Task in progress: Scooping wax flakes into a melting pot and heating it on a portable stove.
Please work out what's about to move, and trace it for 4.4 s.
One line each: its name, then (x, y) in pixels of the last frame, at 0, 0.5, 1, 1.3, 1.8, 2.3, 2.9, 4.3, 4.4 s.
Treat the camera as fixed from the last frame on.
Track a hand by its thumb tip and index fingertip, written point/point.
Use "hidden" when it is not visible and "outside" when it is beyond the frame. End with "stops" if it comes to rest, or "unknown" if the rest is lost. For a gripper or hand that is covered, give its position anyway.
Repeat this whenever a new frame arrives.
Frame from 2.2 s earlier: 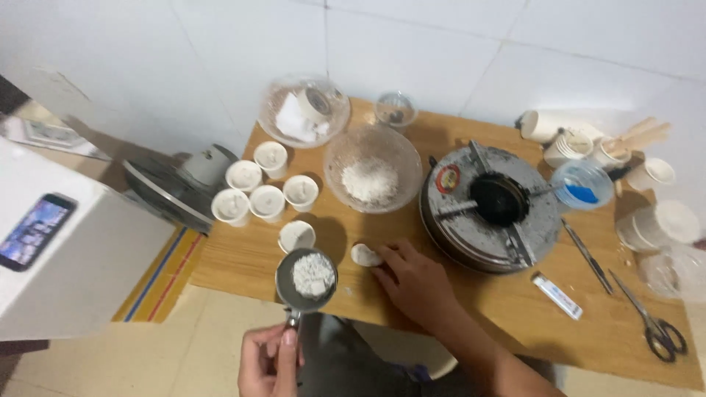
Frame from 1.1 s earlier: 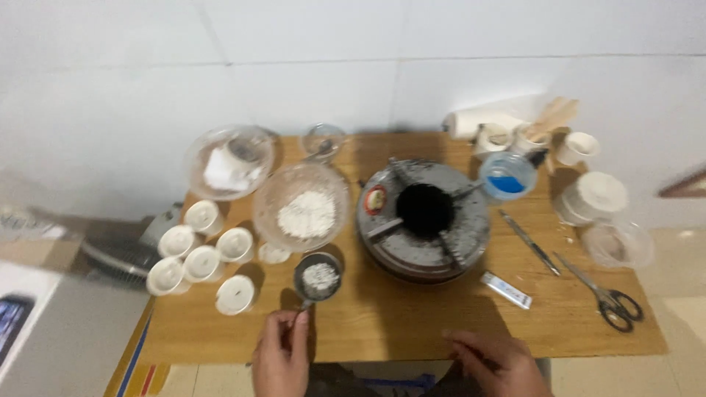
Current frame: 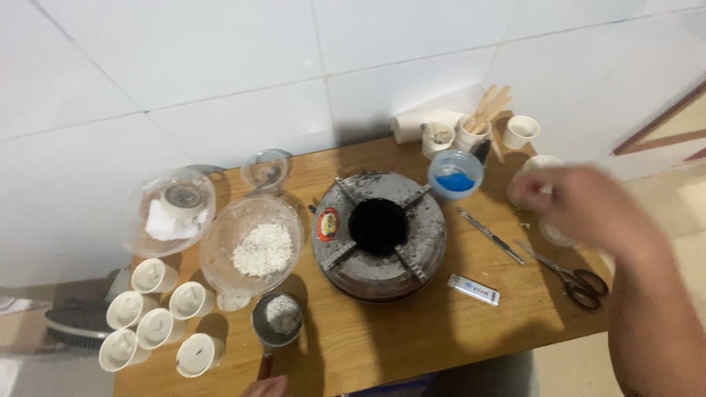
slim metal utility knife: (492, 237) (495, 235) (561, 278) (569, 301) (556, 297) (604, 235) (579, 308) (436, 364) (432, 369)
clear plastic cup of blue gel: (456, 174) (456, 174) (456, 174) (458, 179) (468, 162) (529, 213) (520, 325) (378, 357) (380, 357)
left hand: (293, 377)/(295, 365) (441, 355)/(452, 347) (431, 167)/(442, 164) (438, 158)/(439, 163) (459, 145)/(447, 150) (524, 194)/(509, 206) (529, 365)/(498, 297) (397, 390)/(350, 315) (397, 390)/(352, 316)
right hand: (523, 194)/(514, 198) (503, 244)/(502, 223) (566, 305)/(560, 300) (572, 326)/(565, 305) (563, 319)/(553, 300) (609, 262)/(596, 273) (591, 334)/(583, 340) (479, 373)/(442, 345) (476, 377)/(436, 349)

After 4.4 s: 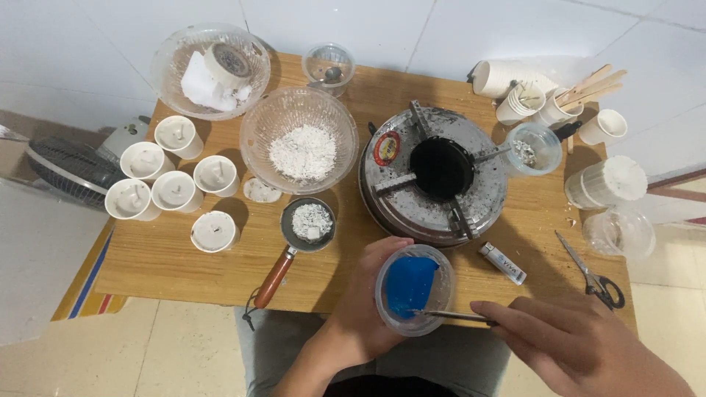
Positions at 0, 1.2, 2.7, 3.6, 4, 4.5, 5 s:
slim metal utility knife: (463, 316) (462, 287) (460, 277) (456, 249) (444, 261) (457, 255) (490, 206)
clear plastic cup of blue gel: (414, 290) (417, 294) (415, 296) (401, 285) (397, 286) (393, 275) (370, 285)
left hand: (431, 324)/(402, 242) (437, 309)/(396, 253) (432, 307)/(388, 264) (418, 304)/(367, 256) (424, 297)/(366, 250) (423, 288)/(374, 235) (410, 329)/(348, 244)
right hand: (507, 336)/(475, 300) (504, 301)/(488, 274) (485, 295)/(475, 273) (501, 271)/(469, 244) (496, 275)/(465, 257) (511, 300)/(479, 250) (519, 230)/(515, 203)

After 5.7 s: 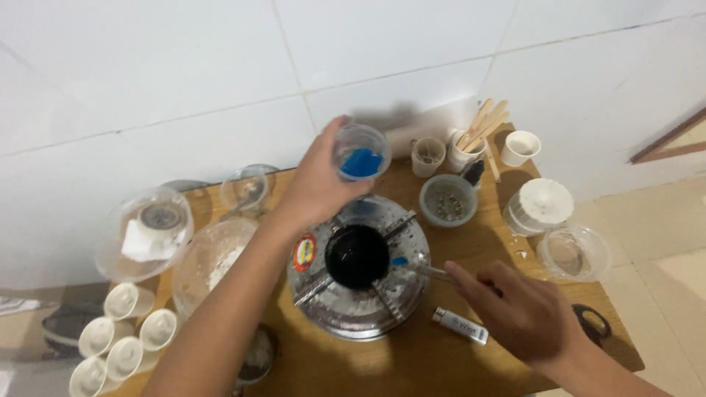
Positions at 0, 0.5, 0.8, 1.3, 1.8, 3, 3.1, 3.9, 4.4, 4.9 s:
slim metal utility knife: (439, 273) (431, 277) (431, 271) (429, 265) (426, 270) (399, 271) (399, 272) (393, 282) (389, 299) (388, 301)
clear plastic cup of blue gel: (361, 154) (400, 165) (397, 174) stops
white lighter: (460, 325) (460, 325) (460, 325) (460, 325) (443, 326) (320, 342) (319, 332) (331, 329) hidden hidden
left hand: (375, 183)/(347, 117) (403, 188)/(396, 137) (390, 148)/(397, 134) (474, 356)/(485, 330) (452, 339)/(452, 333) (326, 348)/(344, 325) (312, 344)/(348, 318) (315, 326)/(344, 353) (328, 308)/(329, 356) (327, 311)/(336, 353)
right hand: (474, 284)/(452, 267) (470, 281)/(445, 267) (466, 280)/(447, 266) (464, 275)/(443, 261) (461, 280)/(445, 265) (428, 282)/(416, 263) (426, 283)/(414, 266) (425, 292)/(409, 276) (418, 310)/(400, 292) (419, 312)/(401, 294)

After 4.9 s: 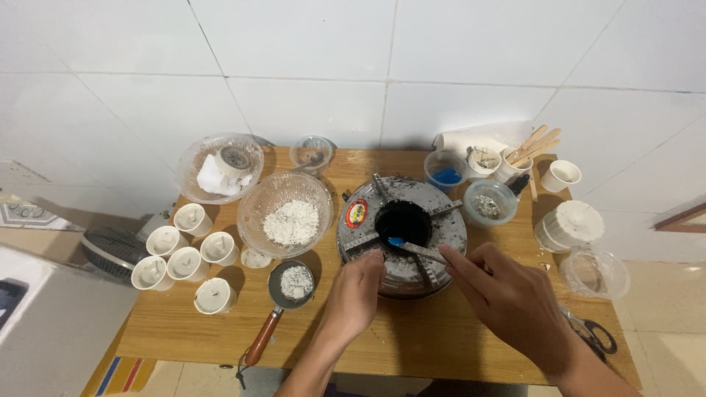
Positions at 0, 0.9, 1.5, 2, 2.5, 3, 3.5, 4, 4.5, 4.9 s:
small metal pot with wooden handle: (291, 285) (291, 285) (291, 285) (291, 285) (291, 285) (291, 285) (291, 285) (290, 287) (304, 273) (388, 208)
slim metal utility knife: (431, 254) (432, 241) (432, 241) (438, 228) (442, 233) (449, 231) (505, 273) (505, 270) (487, 270) (481, 255)
white lighter: hidden (355, 313) (340, 317) (341, 324) (350, 325) (355, 330) (392, 327) (384, 327) stops
left hand: (371, 257)/(373, 291) (362, 333)/(371, 316) (342, 320)/(352, 304) (342, 324)/(354, 306) (345, 320)/(358, 297) (363, 308)/(362, 295) (393, 338)/(389, 316) (281, 332)/(260, 317) (273, 310)/(271, 301) (347, 220)/(355, 209)
right hand: (456, 269)/(445, 249) (453, 257)/(446, 236) (447, 252)/(437, 241) (458, 239)/(458, 252) (465, 243)/(456, 235) (470, 244)/(463, 230) (521, 280)/(516, 274) (504, 299)/(495, 306) (466, 281)/(462, 288) (449, 271)/(452, 279)

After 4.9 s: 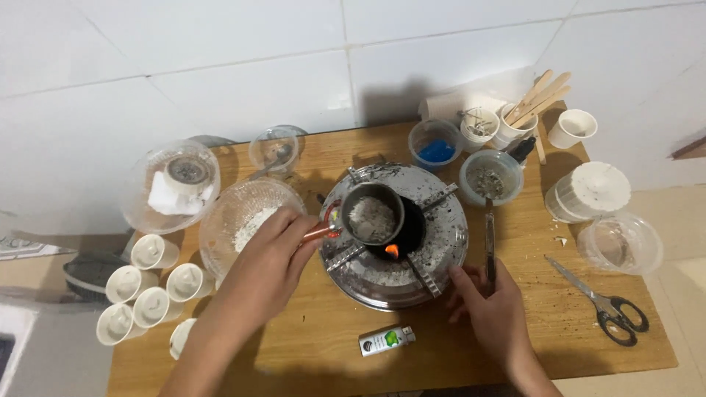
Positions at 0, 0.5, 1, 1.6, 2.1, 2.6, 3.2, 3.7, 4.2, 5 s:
small metal pot with wooden handle: (372, 214) (408, 224) (402, 221) (400, 219) (410, 221) (421, 236) (393, 223) stops
slim metal utility knife: (490, 245) (500, 223) (492, 220) (493, 212) (491, 188) (520, 267) (528, 245) (426, 366) (379, 376) (433, 358)
round metal portable stove: (394, 234) (394, 234) (398, 227) (398, 224) (406, 226) (419, 253) (386, 246) stops
left hand: (322, 243)/(331, 225) (353, 221)/(359, 209) (342, 217)/(351, 211) (341, 209)/(353, 205) (353, 237)/(359, 230) (371, 267)/(376, 254) (369, 276)/(364, 264) (364, 281)/(358, 261) (367, 289)/(358, 264) (363, 278)/(359, 264)
right hand: (454, 269)/(459, 275) (474, 258)/(475, 250) (472, 253)/(492, 258) (473, 243)/(482, 244) (477, 209)/(490, 221) (511, 278)/(501, 299) (510, 268)/(502, 275) (435, 391)/(434, 381) outside/(384, 368) (444, 391)/(430, 349)

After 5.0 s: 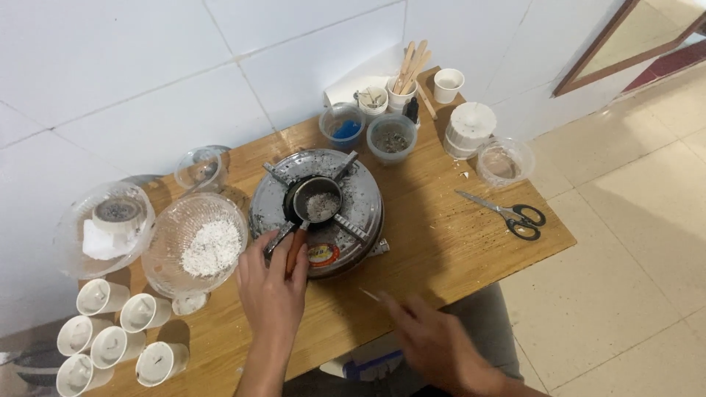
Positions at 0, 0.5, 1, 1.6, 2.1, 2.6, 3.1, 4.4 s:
small metal pot with wooden handle: (318, 201) (315, 189) (314, 210) (318, 222) (310, 216) (308, 217) (313, 210) (311, 206)
slim metal utility knife: (386, 304) (409, 267) (454, 212) (400, 194) (413, 201) (447, 201) (450, 211) (457, 210)
white lighter: (378, 248) (397, 234) (435, 198) (430, 179) stops
left hand: (300, 250)/(292, 237) (298, 237)/(289, 227) (313, 265)/(294, 251) (310, 272)/(299, 264) (289, 263)/(279, 246) (293, 263)/(284, 262) (297, 257)/(284, 256) (292, 262)/(291, 252)
right hand: (403, 329)/(381, 297) (416, 292)/(408, 270) (471, 231)/(464, 216) (414, 218)/(406, 207) (421, 229)/(415, 214) (452, 216)/(457, 205) (458, 222)/(460, 215) (469, 211)/(462, 199)

